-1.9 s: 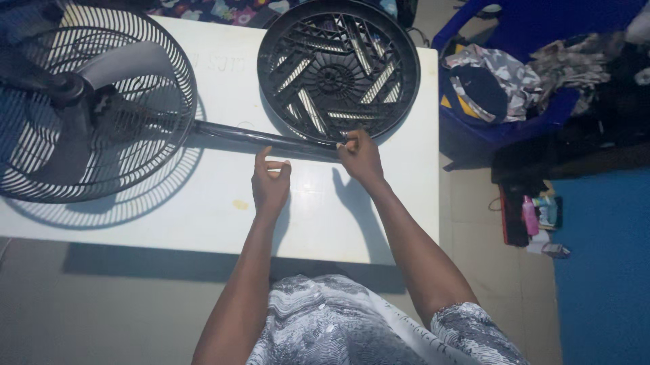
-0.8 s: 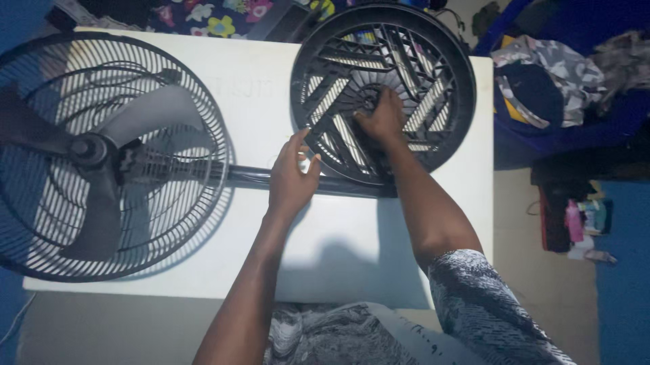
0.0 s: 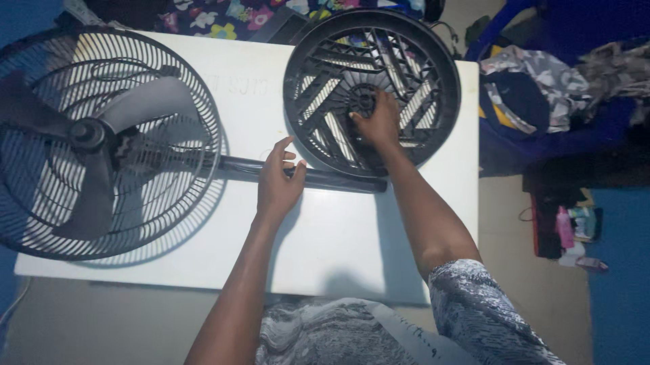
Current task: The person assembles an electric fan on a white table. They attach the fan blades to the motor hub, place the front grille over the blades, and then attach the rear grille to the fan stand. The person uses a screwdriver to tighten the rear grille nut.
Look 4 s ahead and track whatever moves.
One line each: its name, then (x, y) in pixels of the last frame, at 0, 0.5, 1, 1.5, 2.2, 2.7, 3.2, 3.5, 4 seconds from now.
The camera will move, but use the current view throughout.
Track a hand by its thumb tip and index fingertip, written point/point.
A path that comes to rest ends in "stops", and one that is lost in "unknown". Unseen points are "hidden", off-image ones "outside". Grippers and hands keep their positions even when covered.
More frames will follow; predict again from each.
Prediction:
small black ribbed ring nut: (365, 99) (379, 131) (361, 159) (296, 201) (257, 237) stops
left hand: (304, 164)/(291, 136) (326, 203)/(311, 179) (299, 222)/(284, 196) (229, 263)/(220, 238) (197, 288)/(189, 262) (183, 289)/(175, 263) (182, 287)/(173, 261) (200, 285)/(192, 259) (265, 280)/(261, 253)
right hand: (352, 115)/(375, 89) (366, 156)/(387, 126) (346, 187)/(369, 158) (272, 239)/(292, 212) (235, 276)/(246, 251) (229, 278)/(239, 252) (225, 279)/(240, 248) (242, 271)/(261, 244) (320, 261)/(342, 247)

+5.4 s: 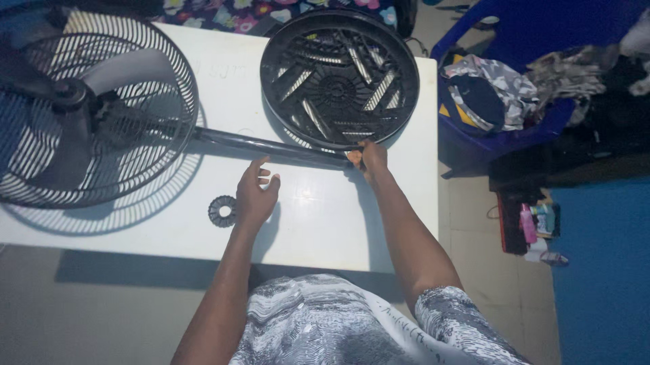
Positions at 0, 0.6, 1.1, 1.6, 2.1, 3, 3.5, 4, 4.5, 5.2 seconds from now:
round black slotted fan base: (339, 79) (372, 85) (410, 90) (342, 77) (329, 83) (320, 79) (315, 76) (350, 54) (356, 53) (393, 56)
black front grille with orange badge: (337, 86) (337, 86) (337, 86) (337, 86) (337, 86) (337, 86) (335, 81) (336, 78) (336, 77) (263, 39)
left hand: (278, 177)/(267, 158) (280, 174)/(274, 153) (301, 177)/(294, 157) (285, 175)/(274, 156) (277, 179)/(266, 162) (288, 152)/(282, 140) (285, 147)/(282, 134) (289, 117)/(272, 119) (293, 121)/(297, 125) (248, 90)/(249, 90)
right hand: (364, 140)/(356, 146) (397, 159)/(391, 167) (419, 163)/(412, 171) (371, 140)/(365, 148) (354, 144)/(347, 151) (328, 145)/(322, 146) (326, 140)/(317, 139) (342, 128)/(339, 125) (348, 126)/(344, 126) (378, 127)/(372, 126)

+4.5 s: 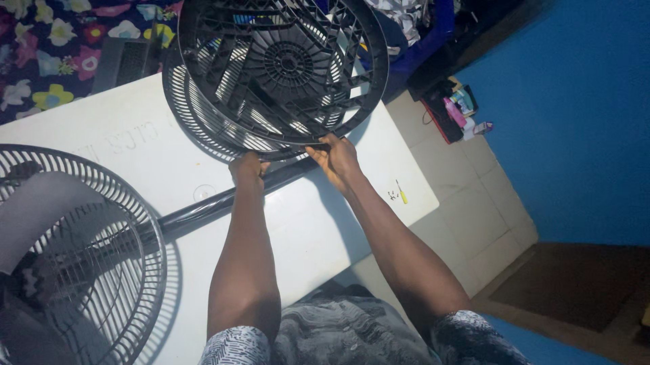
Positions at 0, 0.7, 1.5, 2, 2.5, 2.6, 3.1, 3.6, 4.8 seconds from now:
round black slotted fan base: (284, 57) (316, 39) (318, 79) (313, 84) stops
black front grille with orange badge: (254, 81) (161, 85) (99, 63) (144, 48) (150, 61) (141, 62) outside outside outside
left hand: (254, 154)/(258, 155) (200, 157)/(199, 155) (185, 150)/(187, 148) (217, 150)/(215, 146) (221, 181)/(225, 180) (209, 191)/(215, 188) (80, 363)/(80, 351) outside outside
right hand: (324, 136)/(319, 138) (348, 120)/(340, 121) (341, 142)/(332, 145) (335, 154)/(329, 169) (333, 107)/(314, 123) (315, 118)/(300, 130) (185, 248)/(186, 255) (152, 298)/(160, 301) (89, 356)/(93, 296)

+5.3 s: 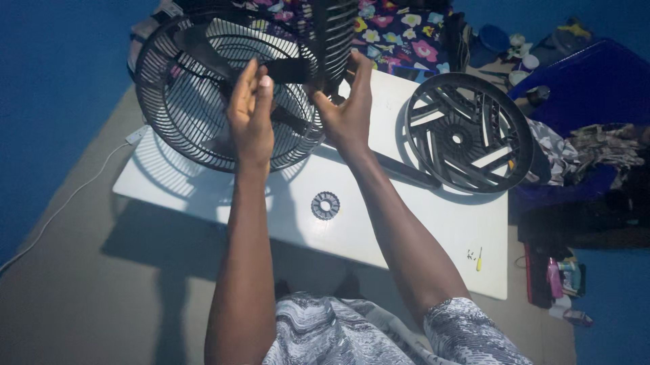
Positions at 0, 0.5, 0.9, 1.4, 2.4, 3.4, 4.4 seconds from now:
black front grille with orange badge: (327, 41) (251, 49) (235, 71) (236, 81) (268, 93) stops
left hand: (265, 84)/(253, 61) (252, 110)/(235, 97) (238, 137)/(205, 135) (232, 149)/(194, 143) (379, 155)/(367, 127) (458, 196)/(450, 176) (427, 146)/(425, 136)
right hand: (310, 92)/(344, 52) (283, 126)/(292, 87) (267, 148)/(261, 117) (271, 161)/(260, 126) (413, 177)/(434, 152) (487, 217)/(499, 200) (453, 177)/(459, 165)

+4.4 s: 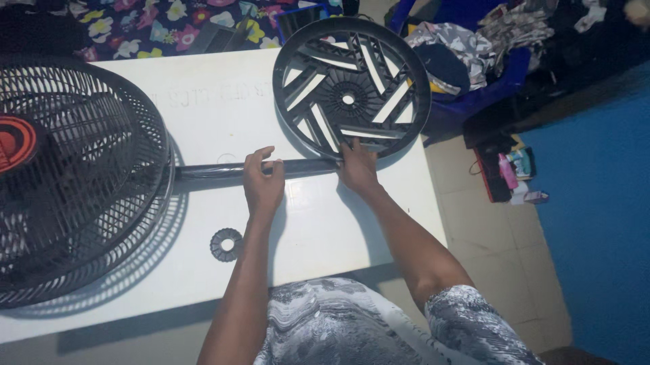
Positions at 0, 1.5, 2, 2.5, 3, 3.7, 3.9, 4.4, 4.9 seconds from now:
round black slotted fan base: (351, 91) (395, 80) (395, 68) (407, 75) (416, 96) (417, 97) (413, 99) (399, 108) (413, 99)
left hand: (279, 161)/(274, 148) (389, 162)/(375, 137) (405, 140)/(402, 100) (396, 158)/(389, 125) (428, 168)/(417, 160) (357, 157)/(358, 157) (318, 163)/(319, 161) (345, 158)/(341, 141) (422, 156)/(401, 138)
right hand: (341, 163)/(342, 147) (448, 126)/(451, 113) (435, 105)/(432, 105) (439, 121)/(439, 123) (460, 136)/(463, 145) (446, 135)/(452, 136) (438, 134)/(447, 134) (414, 134)/(425, 142) (439, 128)/(455, 136)

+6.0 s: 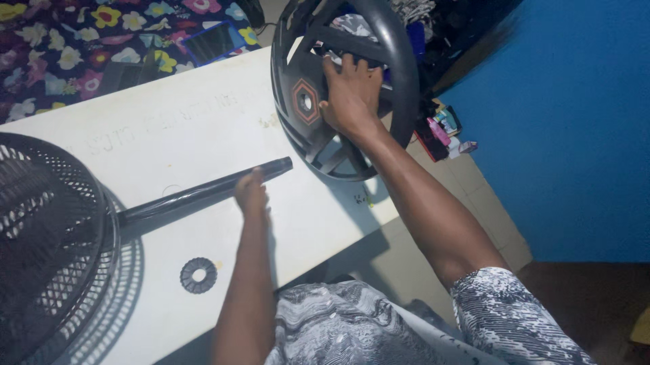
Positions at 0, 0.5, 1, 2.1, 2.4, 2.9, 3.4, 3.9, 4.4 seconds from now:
round black slotted fan base: (342, 83) (334, 95) (333, 100) (332, 109) (325, 112) (304, 107) (298, 112) (293, 114) (287, 114)
black fan head with blades and pole: (53, 241) (10, 258) (17, 252) outside outside outside outside outside outside
left hand: (260, 171)/(259, 177) (224, 181)/(231, 188) (225, 174)/(228, 184) (199, 158)/(207, 157) (196, 158)/(205, 157) (189, 155)/(200, 155) stops
right hand: (324, 106)/(329, 56) (313, 113)/(322, 68) (313, 123)/(319, 74) (301, 109)/(323, 99) (293, 108)/(311, 105) (281, 117)/(294, 115) (278, 131)/(289, 122) (272, 156)/(281, 138) (267, 160)/(278, 136)

